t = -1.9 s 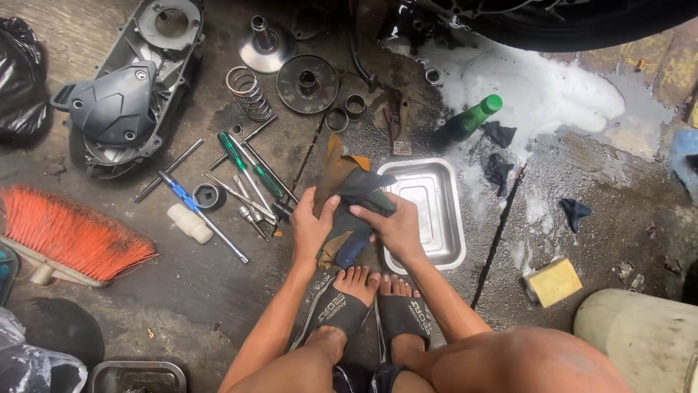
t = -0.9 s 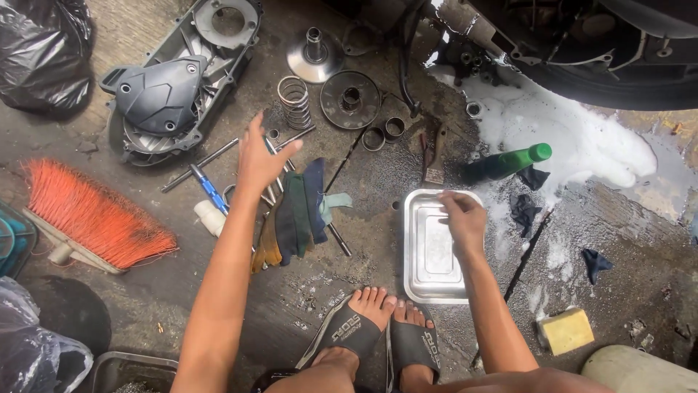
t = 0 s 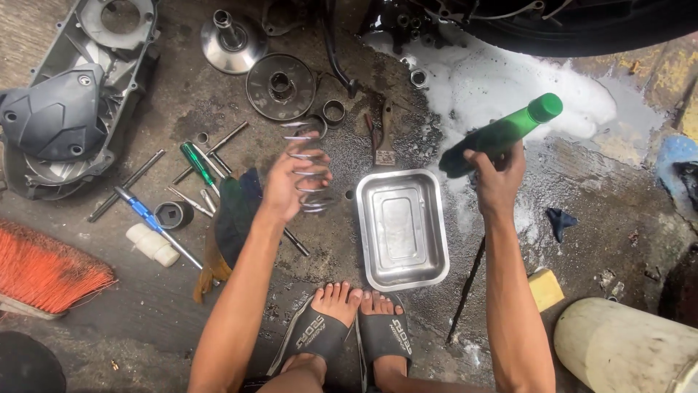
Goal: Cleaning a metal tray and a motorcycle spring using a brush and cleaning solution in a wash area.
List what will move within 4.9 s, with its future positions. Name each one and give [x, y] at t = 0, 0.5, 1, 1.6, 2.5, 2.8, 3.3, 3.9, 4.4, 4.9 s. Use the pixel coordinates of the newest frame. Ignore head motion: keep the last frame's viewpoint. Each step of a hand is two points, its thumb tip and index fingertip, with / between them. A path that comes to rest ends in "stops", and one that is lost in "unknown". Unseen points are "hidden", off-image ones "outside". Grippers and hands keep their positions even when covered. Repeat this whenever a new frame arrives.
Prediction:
metal coil spring: [308, 167] [395, 239] [402, 237] [396, 238] [427, 253] [444, 262] stops
green plastic bottle: [498, 136] [465, 310] [477, 305] [485, 303] [443, 294] [436, 300] [415, 331] [424, 268] [429, 278] [426, 278]
green bottle cap: [548, 106] [427, 273] [437, 272] [453, 254] [455, 252] [486, 327] [450, 363] [469, 278] [437, 266] [425, 257]
left hand: [308, 160]/[316, 136] [400, 210]/[410, 222] [393, 203]/[416, 222] [413, 225]/[393, 220] [447, 243]/[471, 237] [459, 266]/[473, 265] [460, 270]/[444, 304] [457, 249]/[475, 227] [456, 240]/[420, 244] [447, 252]/[456, 238]
right hand: [468, 151]/[492, 132] [462, 347]/[463, 296] [492, 342]/[488, 279] [476, 334]/[490, 293] [438, 319]/[407, 292] [430, 318]/[403, 295] [417, 327]/[389, 305] [395, 270]/[407, 263] [407, 282]/[433, 273] [400, 286]/[425, 280]

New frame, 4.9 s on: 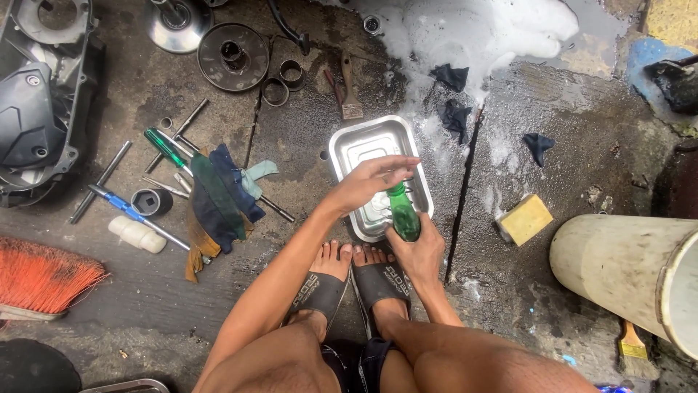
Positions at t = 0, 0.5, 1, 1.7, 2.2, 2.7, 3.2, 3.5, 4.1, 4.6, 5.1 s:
green plastic bottle: [404, 213] [400, 217] [401, 216] [401, 217] [402, 219] [404, 220] [403, 204] [406, 185] [409, 160] [404, 165] [406, 205]
green bottle cap: [382, 173] [373, 171] [364, 169] [365, 160] [365, 154] [361, 150] [382, 163] [393, 153] [401, 117] [397, 122] [408, 140]
left hand: [409, 172]/[420, 162] [401, 165]/[381, 180] [375, 148]/[371, 167] [369, 157]/[368, 153] [368, 162]/[366, 147] [367, 155]/[360, 144] [384, 172]/[382, 152] [404, 155]/[401, 139] [415, 129]/[416, 100] [421, 133]/[411, 92] [427, 157]/[425, 112]
right hand: [383, 229]/[407, 220] [382, 229]/[408, 223] [383, 233]/[407, 231] [386, 238]/[412, 236] [389, 240]/[413, 235] [390, 241]/[415, 237] [384, 220]/[411, 210] [387, 203]/[416, 189] [385, 172]/[421, 162] [378, 177]/[413, 167] [387, 225]/[384, 213]

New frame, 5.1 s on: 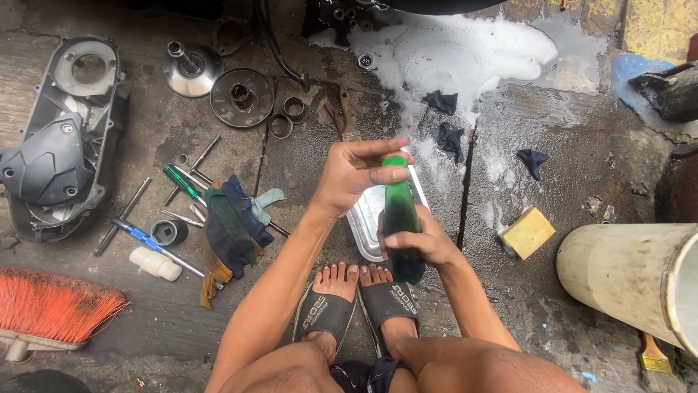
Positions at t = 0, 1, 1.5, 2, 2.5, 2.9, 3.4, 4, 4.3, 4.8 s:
green plastic bottle: [401, 222] [386, 257] [393, 251] [377, 219] [301, 189] [279, 199] [299, 173] stops
green bottle cap: [395, 163] hidden hidden [368, 164] [292, 182] [271, 204] [297, 173] [297, 166] stops
round steel washer: hidden hidden hidden hidden hidden hidden [365, 43] [323, 44] [317, 58] [317, 58]
left hand: [412, 177]/[409, 137] [386, 188]/[403, 175] [396, 192]/[400, 187] [391, 176]/[383, 153] [319, 186]/[317, 184] [285, 205]/[291, 205] [303, 188]/[311, 171] [294, 72]/[296, 55] [291, 96]/[288, 62] [289, 100]/[287, 60]
right hand: [385, 242]/[381, 231] [381, 269]/[360, 253] [409, 276]/[381, 276] [374, 245]/[351, 217] [377, 37]/[371, 32] [368, 30]/[369, 25] [365, 36]/[373, 36] [329, 39]/[331, 32] [337, 37]/[337, 32] [340, 29]/[348, 30]

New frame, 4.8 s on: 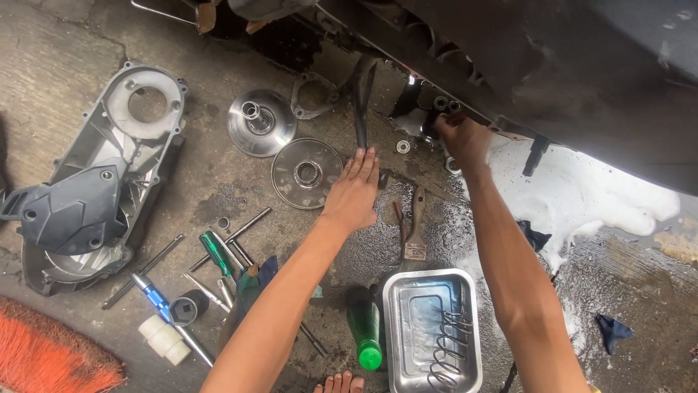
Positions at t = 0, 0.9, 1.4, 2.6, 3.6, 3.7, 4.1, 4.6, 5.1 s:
shiny steel tray: [432, 333] [432, 333] [432, 333] [432, 333] [432, 333] [432, 333] [428, 339] [426, 342] [423, 358]
green plastic bottle: [364, 325] [364, 325] [364, 325] [364, 325] [391, 347] [407, 379] outside outside [561, 370]
green bottle cap: [370, 357] [370, 357] [370, 357] [370, 357] [416, 365] [444, 379] outside outside outside
large steel hex nut: [453, 165] [453, 165] [453, 165] [404, 158] [395, 165] stops
left hand: [364, 207]/[375, 161] [366, 215]/[376, 161] [366, 216]/[378, 164] [369, 216]/[380, 165] [389, 373]/[387, 331] outside/[395, 348] [410, 338]/[413, 308] [376, 333]/[374, 309] [393, 306]/[376, 298]
right hand: [439, 121]/[446, 124] [388, 128]/[397, 113] [438, 118]/[433, 97] [398, 161]/[404, 140] [384, 356]/[388, 320] outside/[397, 355] outside outside/[532, 390] [511, 361]/[554, 336]

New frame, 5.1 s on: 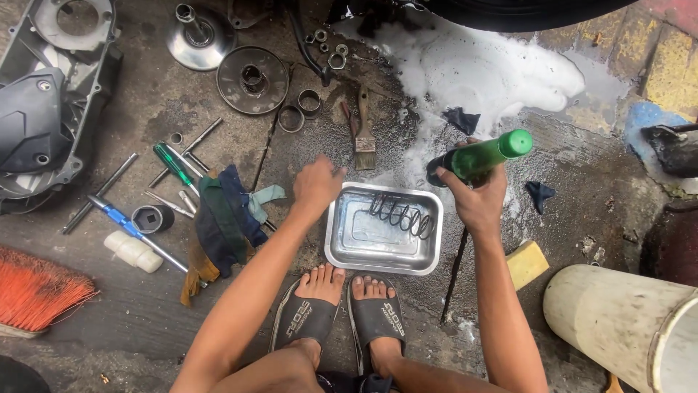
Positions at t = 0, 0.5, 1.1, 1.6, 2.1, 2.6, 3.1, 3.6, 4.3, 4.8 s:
green plastic bottle: [474, 160] [546, 217] [504, 254] [505, 296] [515, 311] [523, 310] [517, 306] [523, 307] [531, 306] [535, 307]
green bottle cap: [517, 143] [604, 212] [550, 202] [523, 228] [531, 247] [544, 247] [538, 244] [545, 244] [556, 245] [561, 247]
worn brown wooden paintbrush: [364, 133] [368, 119] [599, 87] [503, 136] [503, 169] [510, 177] [529, 170] [525, 174] [539, 180] [542, 182]
left hand: [346, 176]/[331, 176] [376, 156]/[363, 152] [572, 155]/[555, 135] [519, 164]/[511, 176] [530, 186]/[531, 195] [536, 185]/[522, 173] [547, 193]/[535, 194] [542, 187]/[536, 186] [557, 189]/[545, 200] [570, 202]/[550, 201]
right hand: [442, 177]/[471, 145] [495, 226]/[541, 195] [470, 271]/[496, 232] [474, 311]/[501, 276] [498, 320]/[510, 287] [504, 314]/[513, 291] [500, 309]/[514, 285] [505, 311]/[520, 287] [511, 308]/[526, 285] [515, 309]/[529, 285]

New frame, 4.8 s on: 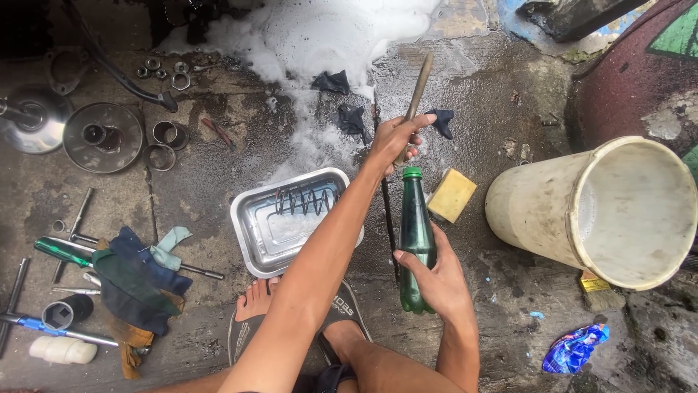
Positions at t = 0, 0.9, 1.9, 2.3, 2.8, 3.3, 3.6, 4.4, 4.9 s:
green plastic bottle: [417, 241] [421, 242] [419, 241] [411, 237] [412, 238] [415, 239] [418, 237] [425, 234] [440, 233]
green bottle cap: [412, 172] [416, 174] [414, 172] [412, 170] [412, 168] [417, 171] [418, 166] [420, 163] [435, 156]
worn brown wooden paintbrush: [414, 109] [402, 106] [399, 101] [398, 90] [419, 87] [415, 95] [418, 97] [422, 107] [409, 115]
left hand: [432, 119]/[425, 125] [412, 151]/[403, 118] [412, 149]/[401, 114] [406, 134]/[398, 100] [423, 126]/[412, 122] [395, 102]/[419, 114] [402, 108]/[422, 121] [415, 116]/[428, 112] [404, 119]/[404, 117]
right hand: [399, 251]/[421, 218] [404, 251]/[426, 220] [394, 249]/[427, 222] [388, 246]/[420, 220] [393, 250]/[425, 220] [395, 249]/[425, 222] [397, 246]/[422, 222] [428, 237]/[408, 238] [447, 231]/[418, 240]

